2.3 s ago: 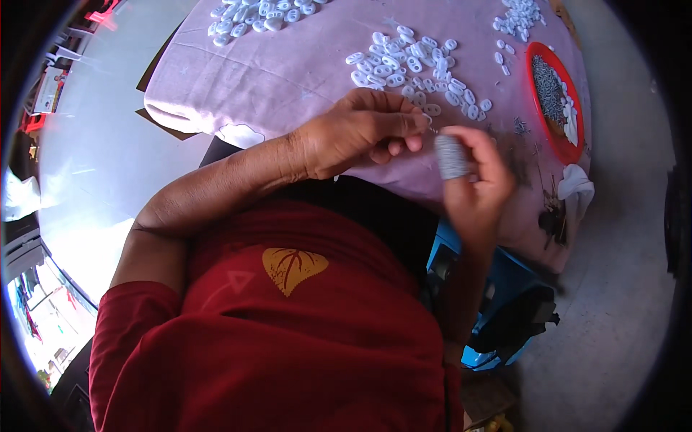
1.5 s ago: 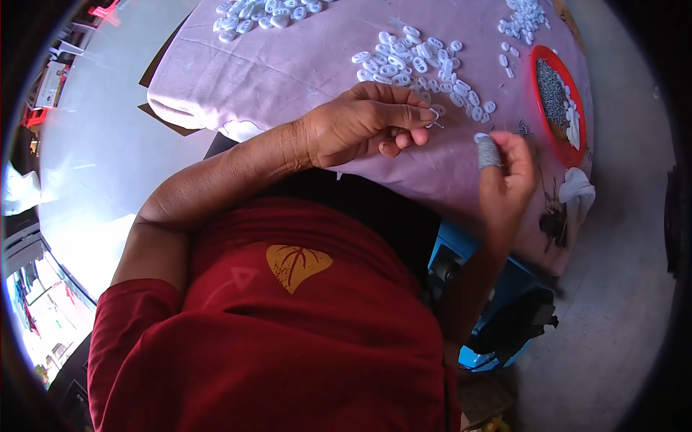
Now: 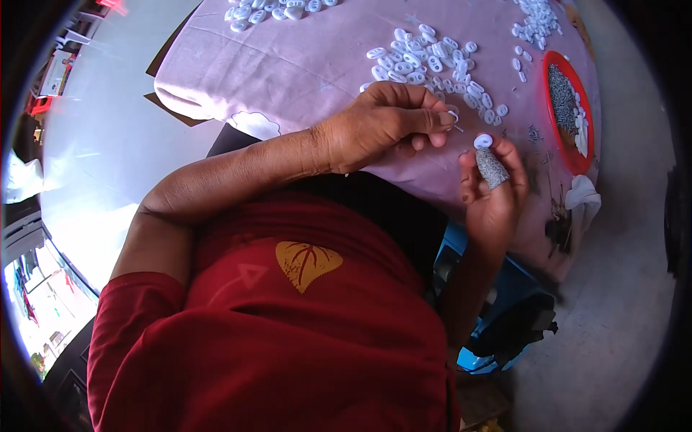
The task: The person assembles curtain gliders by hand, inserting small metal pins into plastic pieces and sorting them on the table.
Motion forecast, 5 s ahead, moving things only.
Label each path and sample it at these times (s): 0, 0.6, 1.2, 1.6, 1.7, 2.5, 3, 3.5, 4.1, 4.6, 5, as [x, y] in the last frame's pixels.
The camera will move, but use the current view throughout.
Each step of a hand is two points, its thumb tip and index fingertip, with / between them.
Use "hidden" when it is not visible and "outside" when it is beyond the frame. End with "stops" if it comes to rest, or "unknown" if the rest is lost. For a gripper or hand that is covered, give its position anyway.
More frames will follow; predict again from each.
small white plastic insert: [453, 117] [455, 123] [455, 125] [455, 125] [454, 125] [458, 128] [459, 128] [458, 124] [452, 111] [449, 129] [447, 143]
white oval plastic housing: [483, 141] [466, 145] [465, 145] [466, 144] [466, 144] [463, 140] [466, 137] [464, 133] [459, 118] [462, 126] [458, 144]
left hand: [451, 120]/[448, 125] [454, 125]/[450, 132] [453, 127]/[450, 138] [453, 127]/[451, 136] [453, 128]/[449, 137] [451, 127]/[455, 130] [449, 127]/[456, 126] [450, 125]/[455, 131] [449, 117]/[446, 126] [452, 121]/[453, 125] [454, 127]/[450, 138]
right hand: [487, 156]/[477, 136] [461, 159]/[474, 131] [465, 161]/[472, 130] [470, 159]/[474, 126] [470, 160]/[474, 126] [466, 160]/[472, 125] [472, 156]/[475, 123] [467, 151]/[475, 120] [465, 138]/[466, 104] [458, 139]/[472, 107] [452, 153]/[465, 119]

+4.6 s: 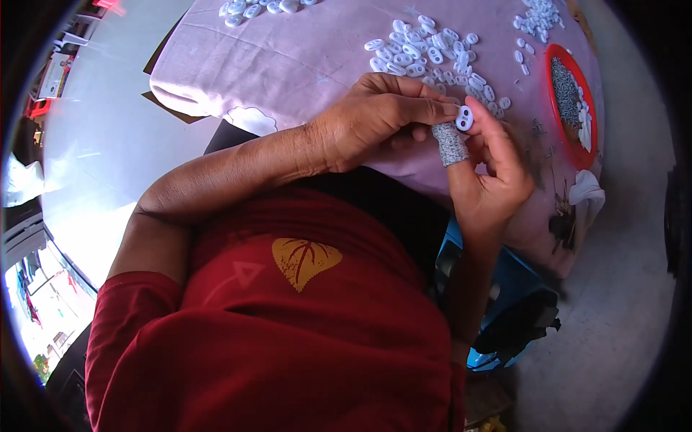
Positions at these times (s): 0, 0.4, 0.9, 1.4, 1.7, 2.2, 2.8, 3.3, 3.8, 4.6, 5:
small white plastic insert: [450, 121] [448, 135] hidden hidden hidden hidden hidden hidden hidden hidden hidden
white oval plastic housing: [464, 118] [459, 137] [457, 133] [454, 136] [453, 135] [451, 135] [459, 134] [457, 140] outside hidden hidden
left hand: [453, 113]/[454, 117] [456, 119]/[452, 131] [455, 121]/[456, 128] [452, 125]/[450, 133] [449, 124]/[450, 130] [445, 126]/[448, 129] [451, 122]/[452, 130] [446, 130]/[451, 139] outside [433, 89]/[450, 74] [438, 94]/[446, 84]
right hand: [459, 132]/[474, 98] [454, 147]/[467, 110] [450, 144]/[466, 109] [452, 146]/[461, 114] [456, 141]/[459, 114] [460, 142]/[453, 111] [460, 148]/[467, 113] [466, 151]/[462, 118] [493, 156]/[496, 141] [520, 151]/[522, 127] [504, 148]/[500, 122]

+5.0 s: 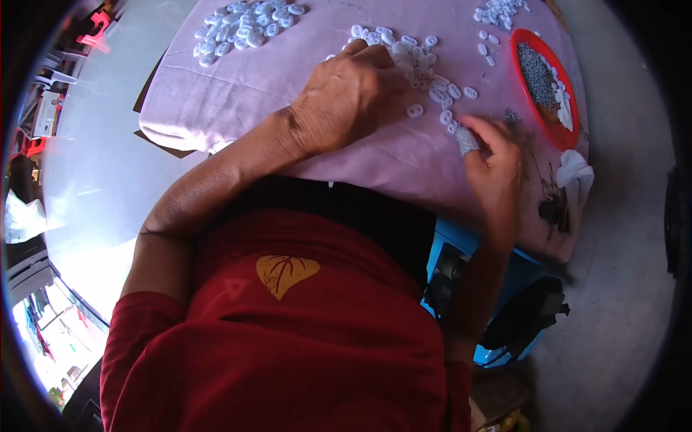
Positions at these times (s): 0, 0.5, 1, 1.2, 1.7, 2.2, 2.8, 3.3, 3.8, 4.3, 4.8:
left hand: [401, 102]/[408, 91] [412, 118]/[425, 111] [428, 120]/[434, 108] [418, 114]/[421, 102] [430, 133]/[438, 120] [424, 121]/[429, 112] [412, 131]/[426, 115] [406, 119]/[420, 114] stops
right hand: [478, 142]/[470, 118] [481, 149]/[477, 124] [477, 150]/[476, 132] [471, 147]/[468, 124] [482, 160]/[479, 139] [488, 153]/[488, 133] [504, 153]/[506, 137] [505, 148]/[507, 137] [503, 157]/[506, 146] [498, 159]/[495, 139] [491, 143]/[493, 128]

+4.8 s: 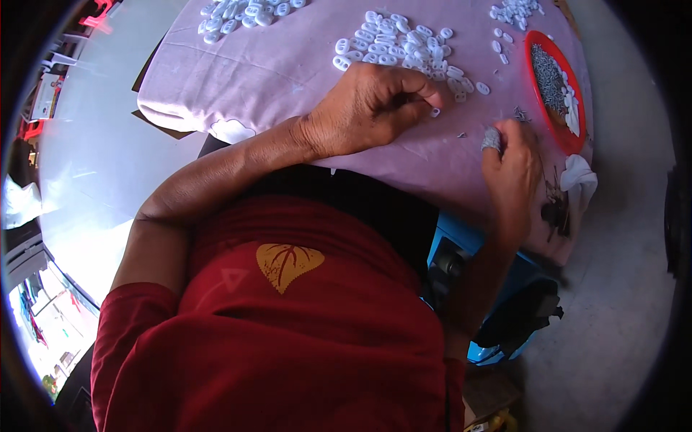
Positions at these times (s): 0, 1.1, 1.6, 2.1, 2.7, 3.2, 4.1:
small white plastic insert: [436, 112] [442, 124] [441, 133] [436, 135] [435, 137] [428, 145] [433, 134]
small metal pin: hidden hidden [448, 136] [445, 137] [442, 136] [433, 141] [439, 131]
left hand: [420, 109]/[432, 104] [432, 124]/[439, 115] [429, 131]/[445, 129] [430, 132]/[443, 129] [428, 135]/[441, 130] [423, 142]/[434, 137] [430, 130]/[439, 125]
right hand: [501, 140]/[503, 126] [484, 151]/[484, 134] [461, 154]/[458, 134] [456, 156]/[455, 135] [454, 160]/[451, 137] [445, 155]/[444, 141] [451, 149]/[450, 137]

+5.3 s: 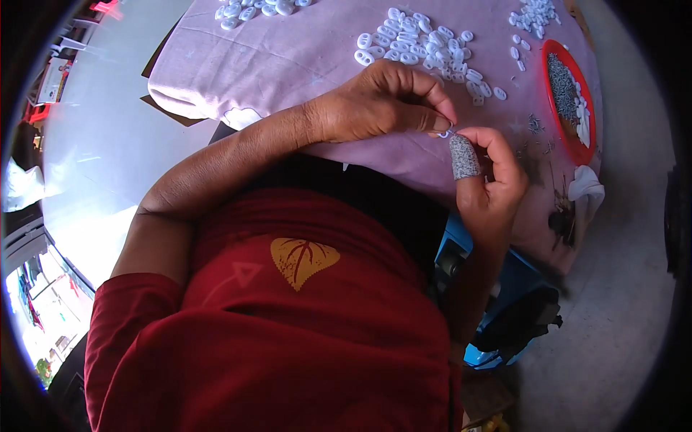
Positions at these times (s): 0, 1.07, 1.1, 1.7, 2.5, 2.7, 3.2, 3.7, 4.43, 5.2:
small white plastic insert: [446, 133] [444, 130] [444, 131] [436, 103] [401, 76] [403, 77] [403, 76] [406, 77] [410, 82] [436, 131]
small metal pin: [453, 132] [454, 129] [453, 129] [445, 99] [411, 71] [413, 72] [413, 72] [416, 73] [420, 78] [446, 130]
white oval plastic housing: hidden hidden hidden hidden [436, 80] [436, 80] [439, 95] [444, 120] [458, 126] [459, 129]
left hand: [443, 128]/[453, 124] [443, 124]/[451, 123] [443, 125]/[452, 123] [421, 92]/[440, 88] [394, 68]/[403, 65] [396, 70]/[405, 67] [400, 70]/[407, 66] [401, 69]/[409, 66] [403, 74]/[414, 72] [434, 122]/[441, 117]
right hand: [466, 150]/[464, 136] [472, 151]/[469, 134] [470, 149]/[468, 134] [483, 154]/[480, 132] [483, 124]/[478, 96] [466, 100]/[455, 70] [459, 110]/[447, 83] [464, 132]/[460, 113] [463, 139]/[461, 118] [470, 144]/[464, 121]

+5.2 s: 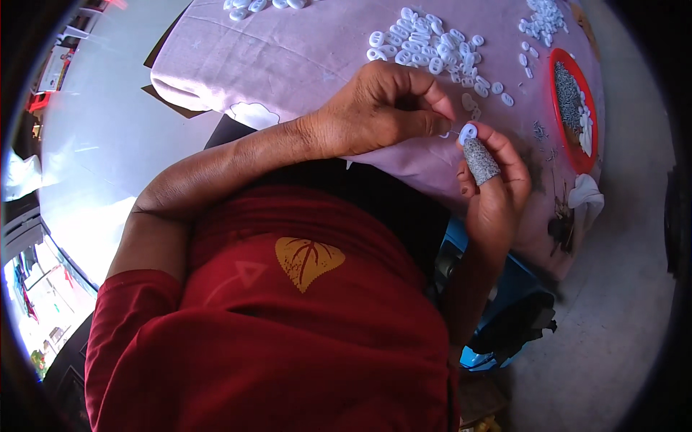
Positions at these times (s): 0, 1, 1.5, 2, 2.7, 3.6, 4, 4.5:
small white plastic insert: [444, 134] [448, 133] [448, 128] [445, 118] hidden hidden hidden hidden
white oval plastic housing: [467, 134] [457, 130] [458, 124] [453, 112] [456, 118] [453, 126] stops
left hand: [443, 125]/[450, 121] [438, 126]/[450, 118] [443, 120]/[450, 114] [441, 112]/[443, 109] [448, 108]/[451, 102] [448, 115]/[449, 121] stops
right hand: [477, 148]/[471, 125] [466, 145]/[462, 120] [469, 142]/[463, 112] [467, 135]/[460, 103] [444, 130]/[462, 101] [439, 131]/[456, 101] [456, 140]/[460, 104] [455, 131]/[454, 104]

